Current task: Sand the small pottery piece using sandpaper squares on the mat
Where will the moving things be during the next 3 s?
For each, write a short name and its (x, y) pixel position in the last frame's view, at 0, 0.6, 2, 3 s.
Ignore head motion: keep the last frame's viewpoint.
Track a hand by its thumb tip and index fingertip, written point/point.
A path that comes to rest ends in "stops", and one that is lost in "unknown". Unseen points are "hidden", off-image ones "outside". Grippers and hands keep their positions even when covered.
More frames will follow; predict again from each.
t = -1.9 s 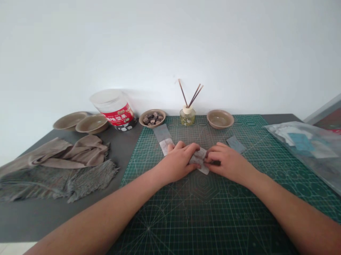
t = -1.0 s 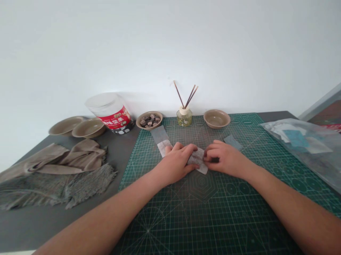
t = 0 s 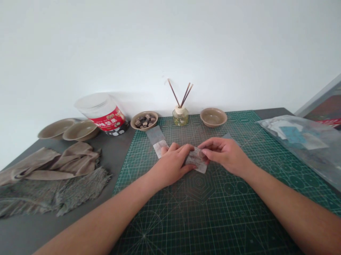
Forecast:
small round brown pottery piece: (205, 156) (205, 167) (210, 173) (201, 153)
right hand: (202, 153)/(198, 150) (212, 167)/(211, 165) (219, 170)/(209, 164) (205, 155)/(195, 150)

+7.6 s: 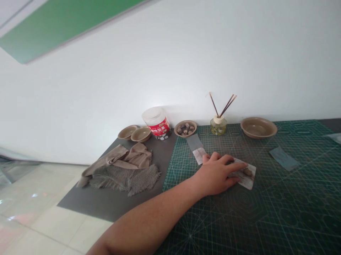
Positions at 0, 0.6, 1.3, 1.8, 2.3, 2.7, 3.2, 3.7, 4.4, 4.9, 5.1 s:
small round brown pottery piece: (248, 172) (248, 172) (245, 172) hidden hidden hidden hidden hidden hidden (241, 162) (229, 155)
left hand: (241, 180)/(247, 166) (240, 181)/(247, 166) (239, 180)/(242, 165) (239, 178)/(243, 163) (240, 179)/(244, 163) (239, 179)/(244, 163) (239, 179)/(244, 163) (239, 178)/(243, 163) (239, 178)/(243, 163) (238, 169)/(243, 164) (229, 159)/(228, 158)

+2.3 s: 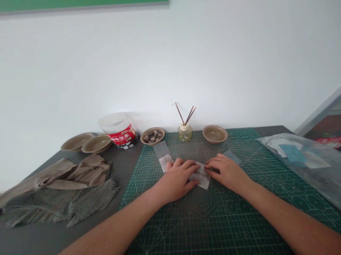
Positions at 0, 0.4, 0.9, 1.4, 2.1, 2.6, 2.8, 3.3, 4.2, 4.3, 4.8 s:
small round brown pottery piece: hidden hidden hidden hidden hidden (199, 168) (190, 163) (186, 160) (184, 161) (185, 161) (189, 165)
worn whitish sandpaper square: (202, 176) (202, 176) (202, 176) (202, 176) (202, 176) (202, 176) (200, 176) (205, 178) (202, 159) (200, 163) (199, 163)
left hand: (199, 184)/(203, 169) (198, 184)/(203, 168) (198, 184)/(203, 169) (199, 183)/(203, 168) (198, 183)/(202, 169) (196, 175)/(201, 170) (189, 166)/(189, 165) (187, 164)/(190, 159) (186, 163)/(188, 163) (186, 163)/(188, 163) (191, 168)/(192, 168)
right hand: (207, 172)/(206, 172) (207, 172)/(206, 172) (204, 180)/(202, 180) (204, 176)/(205, 177) (204, 177)/(205, 178) (199, 174)/(204, 167) (200, 179)/(201, 158) (205, 182)/(204, 174) (201, 165)/(204, 166) (200, 166)/(204, 167) (199, 169)/(200, 167)

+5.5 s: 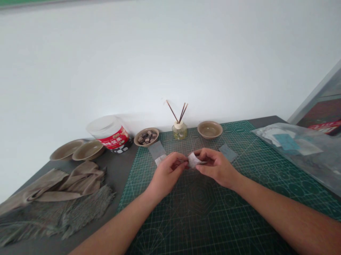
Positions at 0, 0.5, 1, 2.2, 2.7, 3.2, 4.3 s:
small round brown pottery piece: (186, 161) (187, 161) (188, 160) (189, 163) (189, 165) stops
worn whitish sandpaper square: (194, 161) (196, 173) (202, 166) (203, 166) (201, 167) (198, 167) (200, 170)
left hand: (186, 164)/(187, 164) (189, 169)/(192, 169) (185, 162)/(188, 159) (192, 167)/(189, 163) (193, 171)/(190, 164) (192, 172)/(190, 166) (192, 174)/(192, 168)
right hand: (198, 169)/(204, 167) (193, 174)/(196, 172) (198, 161)/(204, 161) (195, 164)/(197, 165) (195, 171)/(193, 166) (195, 172)/(189, 169) (196, 174)/(188, 170)

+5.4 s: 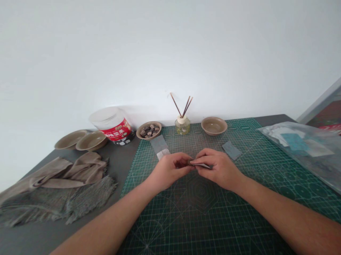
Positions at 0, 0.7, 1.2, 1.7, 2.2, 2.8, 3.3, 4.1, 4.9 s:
worn whitish sandpaper square: (202, 166) (202, 168) (201, 167) (207, 156) (201, 168) (199, 169) (197, 170) (200, 167) (201, 166)
left hand: (193, 168)/(194, 165) (191, 170)/(194, 165) (193, 170)/(193, 166) (191, 164)/(189, 158) (188, 164)/(187, 163) (189, 166)/(185, 169) (189, 164)/(184, 167) (188, 166)/(182, 166) (190, 162)/(186, 164)
right hand: (198, 168)/(190, 164) (198, 169)/(188, 166) (199, 169)/(188, 165) (203, 157)/(196, 151) (197, 167)/(188, 157) (195, 166)/(188, 155) (195, 167)/(187, 156) (194, 167)/(183, 158) (196, 165)/(188, 155)

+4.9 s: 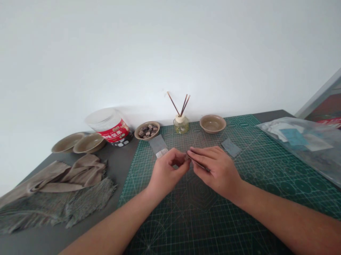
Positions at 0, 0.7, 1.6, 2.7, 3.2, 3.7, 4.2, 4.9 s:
small round brown pottery piece: (188, 157) (186, 157) (187, 160) (186, 156) (186, 155) (188, 157) (183, 152) (191, 160)
worn whitish sandpaper square: (200, 164) (197, 165) (202, 166) (202, 164) (207, 153) (206, 159) (204, 156) (202, 176)
left hand: (189, 161)/(185, 163) (186, 162)/(182, 166) (190, 164)/(186, 165) (189, 162)/(184, 164) (191, 159)/(186, 158) (191, 161)/(188, 158) (185, 156)/(184, 149) (193, 168)/(188, 161)
right hand: (195, 164)/(187, 154) (193, 166)/(186, 157) (194, 164)/(186, 155) (196, 165)/(186, 156) (202, 155)/(197, 149) (199, 161)/(196, 157) (198, 161)/(195, 158) (195, 165)/(190, 159)

